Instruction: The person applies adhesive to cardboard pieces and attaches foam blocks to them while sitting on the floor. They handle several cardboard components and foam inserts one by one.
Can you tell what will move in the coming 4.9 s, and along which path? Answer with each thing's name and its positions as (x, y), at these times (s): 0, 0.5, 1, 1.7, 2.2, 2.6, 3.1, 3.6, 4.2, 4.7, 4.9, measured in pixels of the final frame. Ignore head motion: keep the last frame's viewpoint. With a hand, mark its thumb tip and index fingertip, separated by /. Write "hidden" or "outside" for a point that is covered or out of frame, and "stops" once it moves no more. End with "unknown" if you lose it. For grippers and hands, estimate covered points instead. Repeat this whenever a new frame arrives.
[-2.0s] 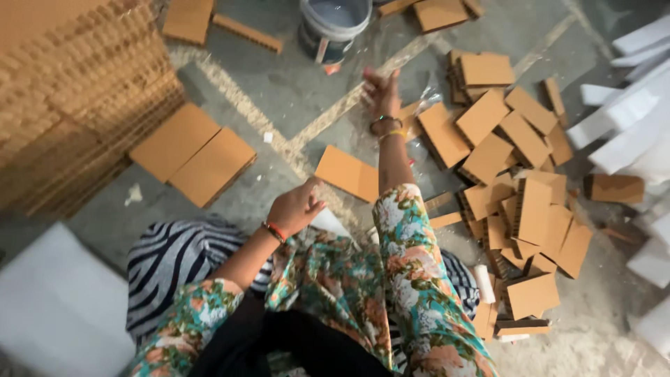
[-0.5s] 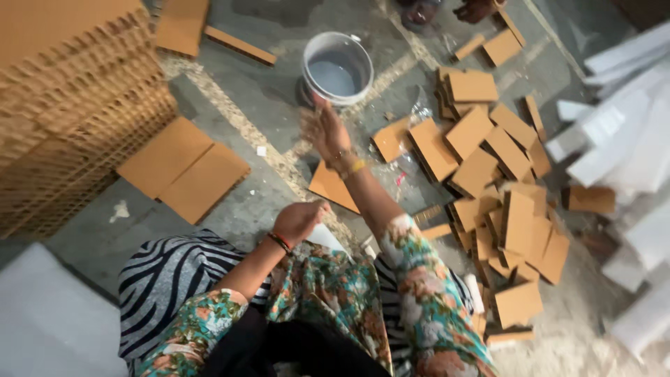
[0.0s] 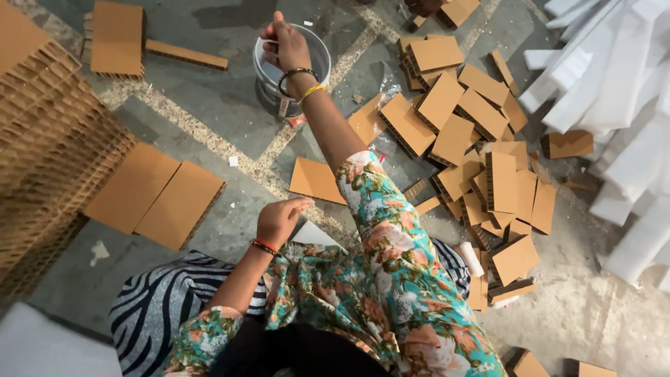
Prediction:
white foam block: hidden hidden hidden hidden hidden hidden hidden (298, 27) (316, 15) (299, 33) (296, 47)
left hand: (302, 206)/(310, 200) (311, 212)/(307, 201) (305, 203)/(303, 196) (304, 203)/(304, 196) (295, 206)/(309, 199) (296, 206)/(309, 202) (270, 183)/(269, 171) (267, 182)/(255, 177) (265, 179)/(269, 180) (282, 186)/(284, 186) (282, 185)/(284, 185)
right hand: (280, 13)/(270, 30) (305, 6)/(298, 8) (325, 49)/(319, 51) (344, 114)/(338, 120) (344, 170)/(340, 171) (335, 174)/(330, 175) (354, 157)/(345, 154) (366, 145)/(346, 147) (318, 33)/outside (295, 42)/(319, 16) (288, 70)/(306, 44)

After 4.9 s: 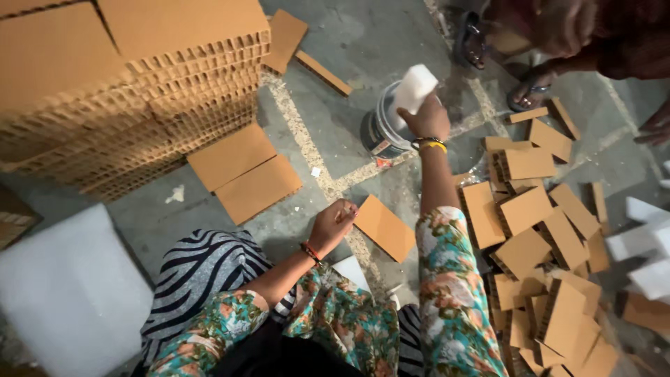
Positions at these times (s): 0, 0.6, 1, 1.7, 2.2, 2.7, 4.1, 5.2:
white foam block: (412, 94) (435, 86) (483, 114) (392, 200) (413, 190) (422, 189) (394, 204) (407, 217)
honeycomb cardboard piece: (385, 227) (390, 225) (377, 215) (363, 197) (369, 201) (369, 199) (372, 195) (363, 228)
left hand: (355, 211)/(355, 211) (369, 236)/(382, 198) (342, 228)/(355, 191) (345, 219)/(346, 181) (346, 222)/(347, 182) (346, 221)/(347, 183) (348, 222)/(351, 182) (343, 237)/(352, 192)
right hand: (398, 111)/(424, 94) (430, 87)/(461, 63) (471, 126)/(491, 115) (373, 205)/(385, 193) (387, 198)/(398, 192) (396, 194)/(406, 189) (372, 212)/(381, 199) (363, 221)/(367, 195)

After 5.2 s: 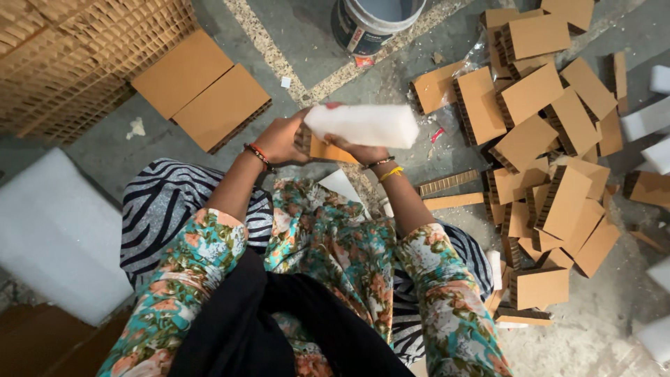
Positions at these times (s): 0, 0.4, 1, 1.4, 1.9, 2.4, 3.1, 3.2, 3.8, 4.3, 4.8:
white foam block: (362, 125) (373, 164) (399, 114) (397, 107) stops
honeycomb cardboard piece: (333, 149) (342, 125) (328, 77) (270, 104) (282, 109) (281, 121) (287, 123) (288, 122) (287, 128) (318, 101) (208, 54)
honeycomb cardboard piece: (481, 105) (481, 105) (481, 105) (474, 106) (532, 69) (322, 117) (323, 119) (321, 119) (317, 124) (351, 104) (228, 75)
left hand: (309, 159)/(316, 108) (308, 150)/(311, 95) (284, 102)/(270, 53) (217, 68)/(258, 52) (240, 79)/(260, 51) (276, 97)/(291, 59) (290, 94)/(297, 59) (292, 93)/(299, 59) (285, 84)/(296, 59) (280, 86)/(279, 73) (238, 90)/(195, 12)
right hand: (325, 138)/(328, 107) (353, 163)/(343, 144) (378, 136)/(397, 108) (465, 137)/(491, 123) (501, 95)/(529, 74) (317, 168)/(332, 108) (316, 172)/(334, 113) (316, 173)/(334, 114) (321, 169)/(334, 118) (328, 152)/(347, 129) (369, 163)/(398, 129)

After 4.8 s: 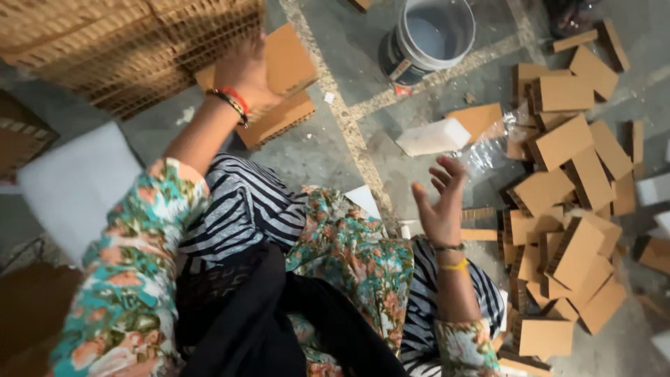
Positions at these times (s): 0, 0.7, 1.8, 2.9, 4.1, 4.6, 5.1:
white foam block: (433, 137) (433, 137) (433, 137) (433, 137) (467, 2) outside (503, 49)
honeycomb cardboard piece: (274, 65) (261, 66) (270, 59) (231, 67) stops
honeycomb cardboard piece: (285, 86) (271, 85) hidden (247, 91) stops
honeycomb cardboard piece: (542, 188) (542, 188) (542, 188) (553, 141) (332, 103) (341, 109) (345, 117)
left hand: (291, 100)/(267, 27) (270, 92)/(258, 44) (275, 88)/(263, 54) (399, 173)/(401, 154) (308, 94)/(341, 94) (316, 103)/(344, 100) (323, 102)/(349, 103)
right hand: (410, 184)/(443, 155) (493, 184)/(500, 170) (515, 207)/(526, 188) (561, 156)/(578, 140) (445, 28)/(465, 14) (458, 5)/outside (479, 70)/(498, 59)

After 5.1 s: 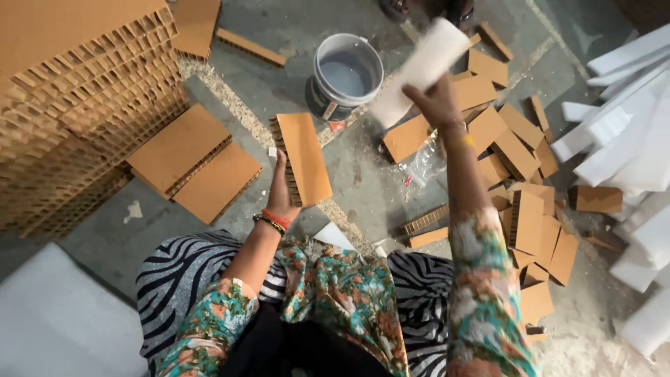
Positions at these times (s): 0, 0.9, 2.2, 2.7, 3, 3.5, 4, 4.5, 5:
white foam block: (421, 71) (379, 203) (371, 229) (410, 167) (432, 159) (362, 189) (405, 66) (371, 140) (371, 140)
honeycomb cardboard piece: (303, 158) (340, 157) (321, 150) (358, 193) (349, 184) (304, 152) (300, 149) (301, 151) (309, 154)
honeycomb cardboard piece: (407, 137) (407, 137) (407, 137) (407, 137) (407, 137) (407, 137) (407, 137) (407, 137) (426, 123)
left hand: (280, 151)/(303, 145) (309, 155)/(340, 157) (282, 140)/(319, 136) (342, 179)/(358, 180) (325, 168)/(351, 170) (276, 144)/(304, 140) (272, 141)/(296, 137) (269, 143)/(295, 138) (276, 144)/(303, 139)
right hand: (407, 91)/(419, 79) (351, 212)/(362, 185) (338, 231)/(340, 211) (392, 155)/(406, 144) (389, 160)/(405, 142) (349, 207)/(349, 194) (381, 97)/(402, 77) (361, 169)/(369, 139) (382, 131)/(396, 123)

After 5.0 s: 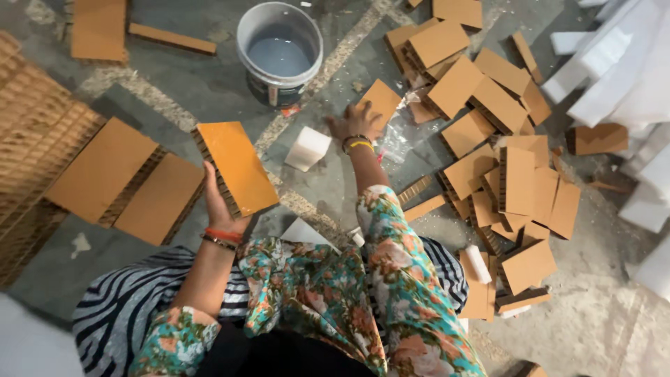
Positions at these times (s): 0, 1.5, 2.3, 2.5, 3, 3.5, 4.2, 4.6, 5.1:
honeycomb cardboard piece: (237, 168) (255, 176) (236, 175) (238, 175) (234, 171) (184, 168) (142, 188) (184, 173) (184, 173)
honeycomb cardboard piece: (377, 104) (231, 188) (242, 174) (250, 171) (249, 168) (200, 182) (191, 184) (196, 186) hidden
honeycomb cardboard piece: (470, 172) (470, 172) (470, 172) (470, 172) (470, 172) (470, 172) (470, 172) (466, 160) (463, 96)
left hand: (202, 162)/(233, 150) (259, 194)/(247, 149) (225, 173)/(258, 155) (228, 166)/(253, 152) (259, 177)/(195, 133) (201, 188)/(172, 143) (196, 180)/(188, 149) (199, 164)/(191, 141) (234, 170)/(227, 152)
right hand: (333, 120)/(347, 109) (277, 246)/(282, 177) (290, 203)/(288, 160) (301, 185)/(293, 168) (275, 221)/(293, 165) (342, 169)/(361, 130) (511, 186)/(527, 179) (463, 172)/(477, 153) (452, 140)/(472, 123)

